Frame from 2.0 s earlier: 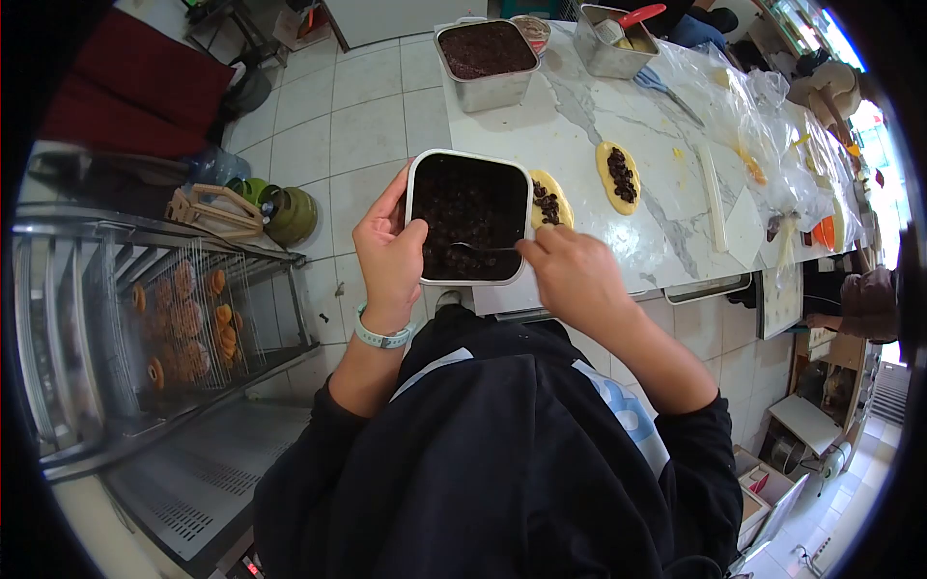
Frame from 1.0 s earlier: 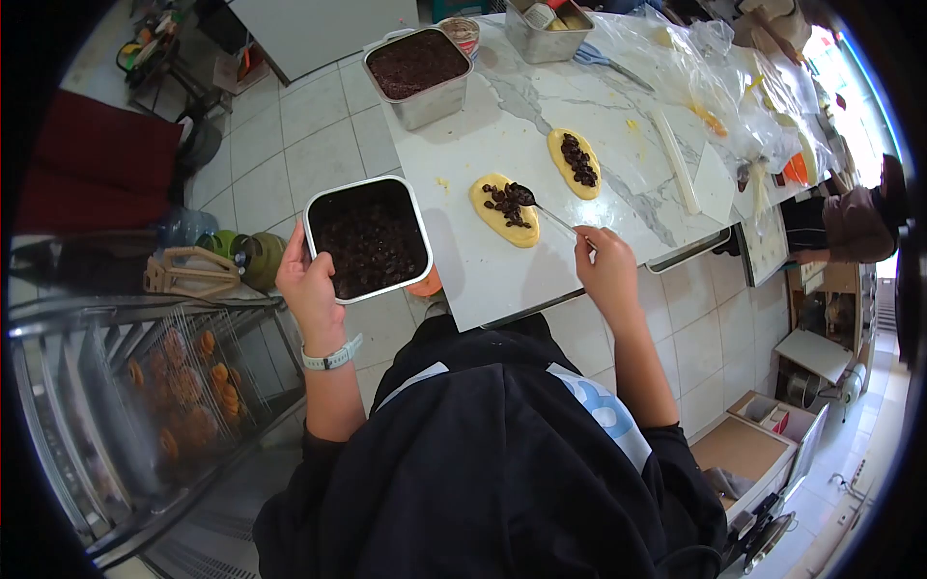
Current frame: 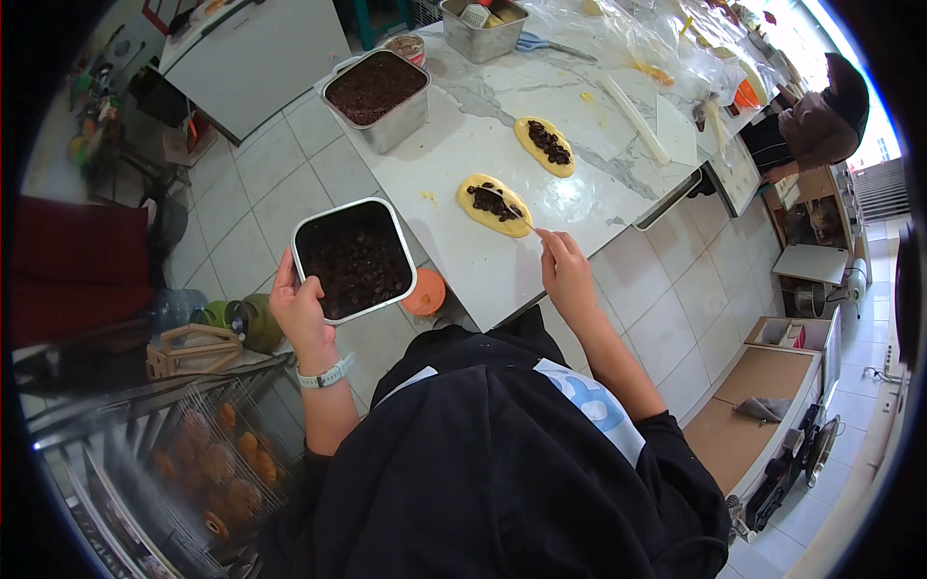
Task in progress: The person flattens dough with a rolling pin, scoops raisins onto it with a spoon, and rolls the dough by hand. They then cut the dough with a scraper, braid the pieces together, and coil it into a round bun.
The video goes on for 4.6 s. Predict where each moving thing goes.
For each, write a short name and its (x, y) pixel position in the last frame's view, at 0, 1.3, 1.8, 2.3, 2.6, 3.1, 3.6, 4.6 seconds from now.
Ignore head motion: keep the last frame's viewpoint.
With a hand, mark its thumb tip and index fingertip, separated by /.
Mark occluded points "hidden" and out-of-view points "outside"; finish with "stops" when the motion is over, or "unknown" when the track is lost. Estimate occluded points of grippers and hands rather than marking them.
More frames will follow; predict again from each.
square metal tin of raisins: (353, 261) (367, 263) (593, 190) (649, 148) stops
long metal spoon: (524, 220) (548, 212) (656, 127) stops
left hand: (317, 279)/(292, 241) (325, 286)/(298, 239) (550, 180)/(545, 121) (628, 140)/(620, 106) (553, 119)/(540, 102) (469, 219)/(465, 203) stops
right hand: (547, 247)/(540, 230) (590, 245)/(584, 233) (707, 203)/(699, 184) (701, 168)/(673, 164) (664, 212)/(660, 210) (513, 232)/(520, 218) (520, 228)/(526, 218) (519, 235)/(519, 221)

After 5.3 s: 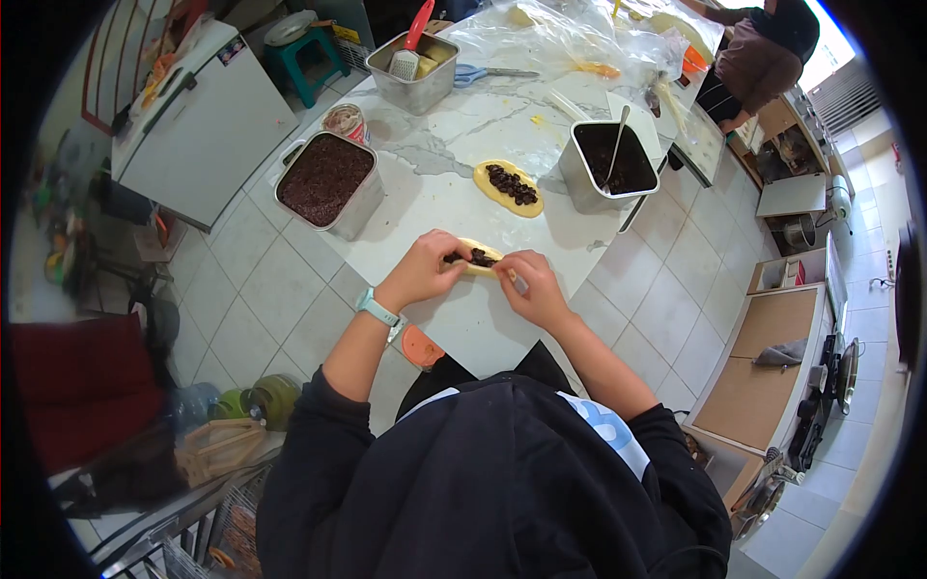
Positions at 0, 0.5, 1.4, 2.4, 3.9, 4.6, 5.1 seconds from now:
left hand: (465, 262)/(463, 252) (466, 236)/(467, 230) (445, 238)/(455, 233) (453, 270)/(451, 262) (472, 244)/(474, 237) (470, 248)/(466, 241) (440, 250)/(439, 240)
right hand: (501, 270)/(502, 263) (485, 245)/(484, 243) (514, 246)/(504, 237) (496, 284)/(501, 275) (495, 245)/(495, 239) (520, 258)/(514, 237) (516, 266)/(516, 260)

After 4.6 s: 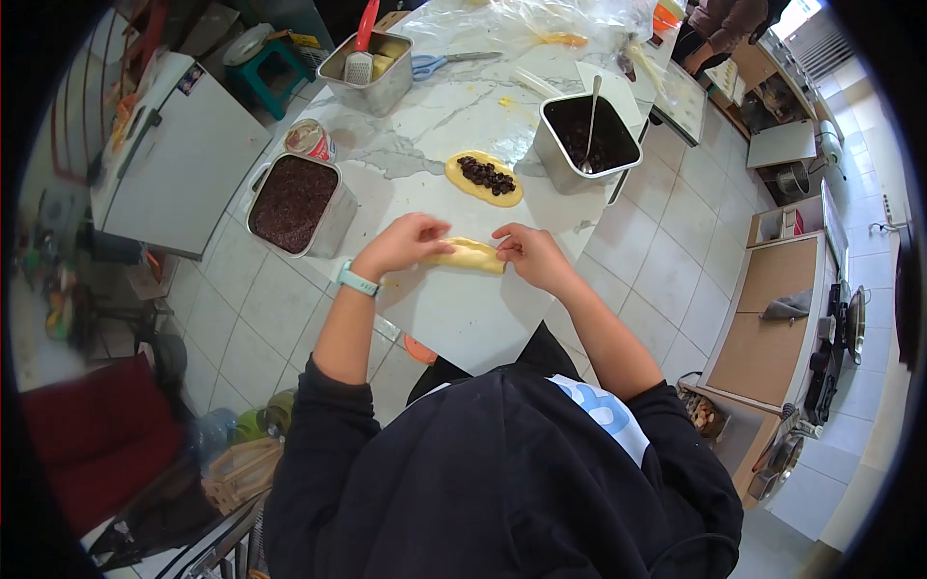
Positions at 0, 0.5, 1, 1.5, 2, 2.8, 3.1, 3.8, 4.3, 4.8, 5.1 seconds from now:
left hand: (451, 249)/(446, 241) (421, 255)/(419, 244) (424, 236)/(423, 236) (431, 231)/(425, 229) (435, 221)/(429, 225) (423, 237)/(422, 234) (419, 255)/(423, 247) (410, 248)/(409, 247) (441, 272)/(451, 244) (452, 271)/(457, 244) (458, 272)/(459, 240)
right hand: (504, 251)/(495, 230) (500, 260)/(500, 253) (491, 237)/(490, 228) (450, 231)/(449, 227) (472, 233)/(464, 215) (506, 254)/(503, 250) (502, 270)/(497, 259) (502, 277)/(504, 273) (515, 280)/(496, 258) (485, 269)/(469, 246) (506, 283)/(492, 255)

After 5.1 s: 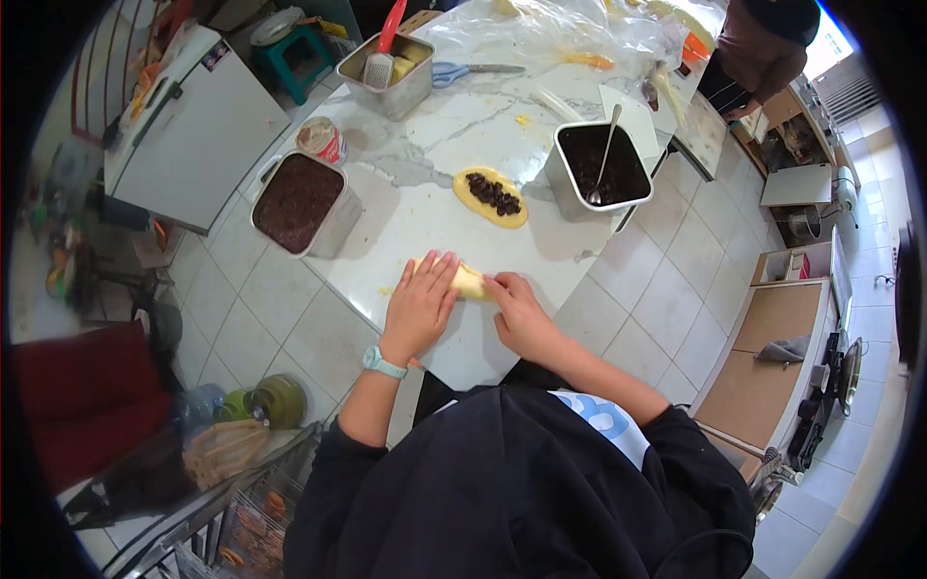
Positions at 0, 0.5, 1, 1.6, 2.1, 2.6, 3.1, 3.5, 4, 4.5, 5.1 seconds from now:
raisin-filled dough piece: (491, 197) (493, 197) (492, 200) (490, 196) (492, 196) (491, 190) (493, 182) (497, 186) (492, 214) (487, 230) (494, 234)
left hand: (454, 290)/(457, 258) (474, 153)/(478, 146) (489, 167)/(492, 161) (473, 162)/(475, 155) (462, 165)/(471, 161) (467, 201)/(470, 193) (475, 178)/(477, 168) (489, 164)/(491, 156) (473, 190)/(475, 188) (485, 204)/(486, 199) (494, 212)/(489, 208)
right hand: (499, 306)/(489, 276) (517, 184)/(517, 174) (513, 172)/(511, 167) (529, 192)/(525, 181) (534, 202)/(528, 191) (500, 219)/(499, 213) (514, 193)/(518, 190) (517, 183)/(521, 180) (523, 208)/(523, 204) (499, 218)/(502, 215) (507, 220)/(506, 213)

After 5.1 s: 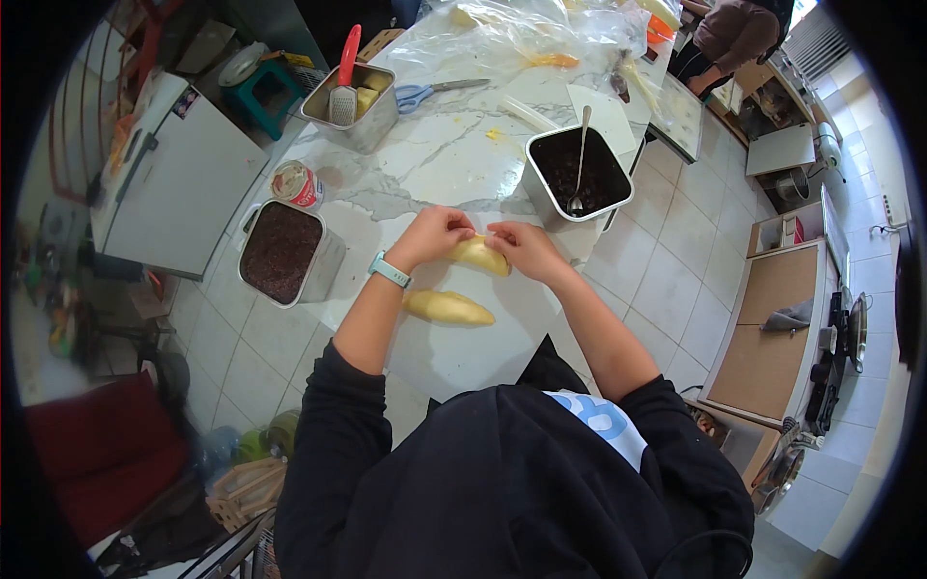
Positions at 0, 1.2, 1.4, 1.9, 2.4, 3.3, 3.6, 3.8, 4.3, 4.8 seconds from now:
raisin-filled dough piece: (479, 255) (493, 263) (492, 262) (478, 254) (472, 250) (461, 256) (471, 257) (468, 257) (454, 256) (468, 254)
left hand: (476, 234)/(470, 229) (500, 254)/(496, 252) (498, 251)/(495, 247) (455, 241)/(449, 237) (452, 245)/(444, 232) (445, 251)/(444, 241) (449, 256)/(446, 250) (447, 246)/(445, 240) (439, 240)/(439, 237) (435, 233)/(441, 235)
right hand: (489, 240)/(489, 232) (511, 260)/(510, 230) (512, 259)/(509, 229) (505, 257)/(503, 243) (460, 223)/(460, 221) (458, 242)/(455, 236) (464, 233)/(458, 224) (454, 235)/(448, 220) (449, 235)/(450, 232) (439, 234)/(449, 229)

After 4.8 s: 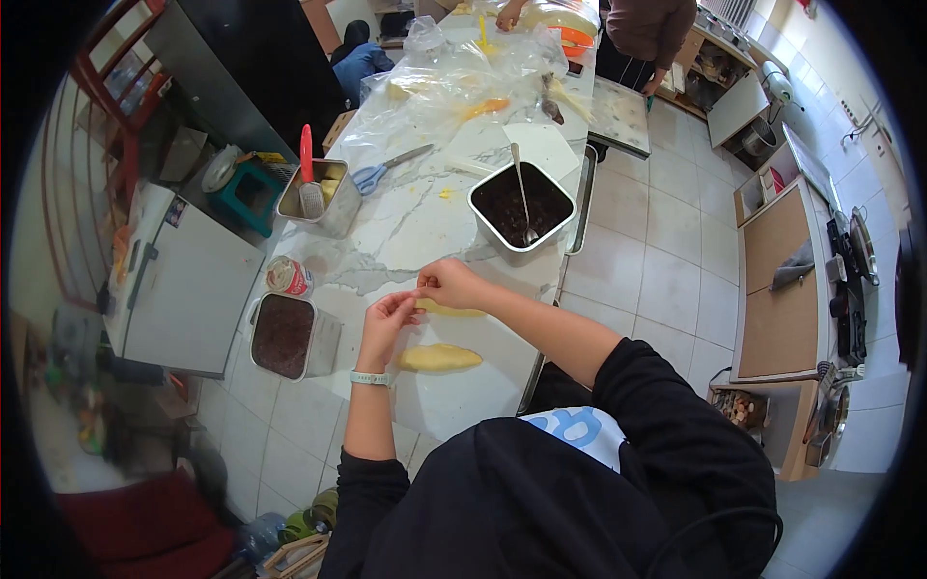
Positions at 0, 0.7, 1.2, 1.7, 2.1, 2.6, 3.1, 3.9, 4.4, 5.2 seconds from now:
square metal tin of raisins: (520, 208) (520, 208) (520, 208) (520, 208) (520, 208) (520, 208) (520, 208) (520, 208) (520, 208) (407, 199)
left hand: (411, 295)/(417, 295) (422, 293)/(425, 290) (425, 288)/(428, 290) (433, 286)/(432, 284) (443, 290)/(443, 286) (427, 294)/(429, 289) (407, 279)/(410, 273) (438, 291)/(435, 268) (473, 321)/(461, 286) (466, 284)/(425, 270)
right hand: (414, 295)/(423, 289) (430, 284)/(425, 273) (436, 289)/(440, 287) (455, 288)/(449, 281) (467, 293)/(466, 288) (476, 311)/(475, 303) (468, 302)/(461, 287) (467, 291)/(455, 274) (537, 264)/(534, 251) (440, 183)/(452, 190)

